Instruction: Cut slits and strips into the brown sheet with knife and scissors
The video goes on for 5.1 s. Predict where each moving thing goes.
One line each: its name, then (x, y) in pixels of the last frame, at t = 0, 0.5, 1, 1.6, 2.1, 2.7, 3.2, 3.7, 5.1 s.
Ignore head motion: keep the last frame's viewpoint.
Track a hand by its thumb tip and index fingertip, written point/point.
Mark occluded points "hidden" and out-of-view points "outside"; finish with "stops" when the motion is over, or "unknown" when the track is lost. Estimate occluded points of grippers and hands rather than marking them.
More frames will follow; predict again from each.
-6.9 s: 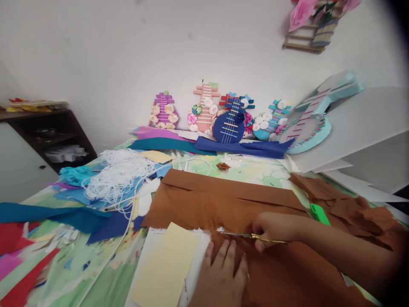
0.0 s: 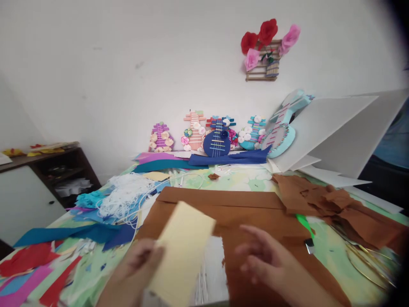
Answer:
pale yellow rectangular card: (181, 253) (253, 251) (248, 255) (241, 255) stops
green utility knife: (305, 227) (305, 227) (305, 227) (305, 227) (305, 227) (308, 219) (310, 214) (344, 207) (251, 204)
left hand: (183, 248)/(181, 258) (225, 227)/(223, 220) (229, 216)/(223, 202) (213, 217)/(213, 208) (210, 220)/(212, 213) (235, 259)/(236, 260) (235, 259)/(238, 258) (235, 260)/(237, 258) (234, 264)/(235, 253)
right hand: (248, 251)/(243, 227) (249, 246)/(244, 228) (239, 249)/(240, 229) (231, 251)/(234, 235) (231, 252)/(234, 234) (280, 221)/(284, 224) (308, 211)/(313, 223) (313, 200)/(309, 205) (233, 217)/(230, 213)

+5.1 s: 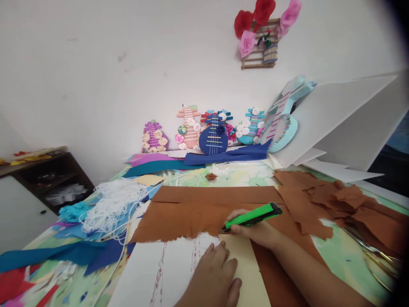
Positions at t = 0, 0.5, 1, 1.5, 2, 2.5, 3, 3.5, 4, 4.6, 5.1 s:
green utility knife: (253, 217) (249, 214) (252, 214) (256, 212) (259, 212) (262, 210) (269, 208) (273, 209) (286, 201) (288, 221) (284, 222)
left hand: (236, 284)/(237, 269) (237, 283)/(235, 269) (236, 284)/(233, 272) (237, 284)/(234, 271) (235, 284)/(234, 273) (235, 284)/(234, 274) (234, 283)/(234, 274) (235, 282)/(235, 273) (238, 281)/(244, 257) (252, 273)/(253, 247) (252, 272)/(252, 251)
right hand: (232, 229)/(229, 222) (228, 228)/(227, 223) (232, 229)/(229, 223) (235, 226)/(233, 222) (238, 227)/(235, 222) (244, 227)/(240, 222) (251, 227)/(247, 221) (255, 226)/(250, 220) (255, 207)/(255, 207) (255, 222)/(261, 224) (254, 225)/(259, 227)

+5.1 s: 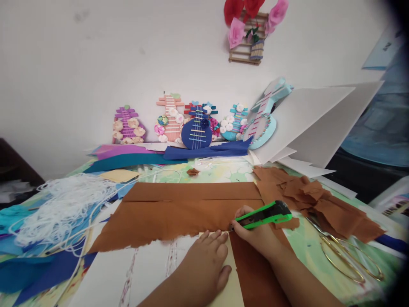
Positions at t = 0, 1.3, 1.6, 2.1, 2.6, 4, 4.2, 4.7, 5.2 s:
green utility knife: (262, 217) (260, 216) (263, 215) (258, 215) (258, 217) (259, 212) (256, 214) (255, 209) (254, 207)

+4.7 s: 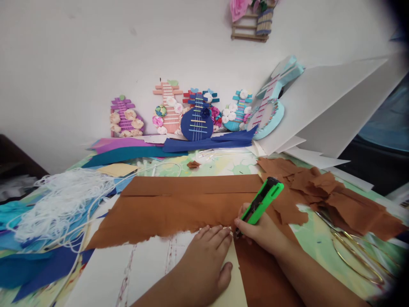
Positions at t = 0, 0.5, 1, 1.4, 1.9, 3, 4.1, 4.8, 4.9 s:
green utility knife: (260, 205) (259, 202) (254, 204) (255, 203) (250, 205) (247, 209) (250, 212) (261, 219) (282, 250)
right hand: (233, 219)/(241, 223) (234, 216)/(242, 221) (232, 223)/(240, 225) (231, 220)/(241, 227) (230, 227)/(241, 228) (230, 231)/(240, 235) (233, 237)/(243, 239) (237, 244)/(245, 249) (244, 256)/(247, 248)

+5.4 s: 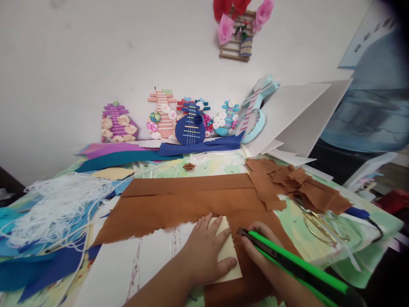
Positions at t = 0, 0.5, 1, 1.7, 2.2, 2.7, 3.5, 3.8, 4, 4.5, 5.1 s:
green utility knife: (299, 268) (289, 270) (292, 268) (300, 273) (290, 271) (284, 275) (292, 276) (298, 275) (300, 274) (294, 274) (293, 276)
right hand: (243, 236)/(246, 235) (239, 242)/(245, 246) (240, 240)/(248, 246) (244, 243)/(253, 251) (239, 244)/(248, 252) (239, 248)/(246, 254) (241, 248)/(251, 259) (243, 248)/(253, 261) (246, 248)/(254, 259) (243, 249)/(253, 262) (242, 251)/(250, 263)

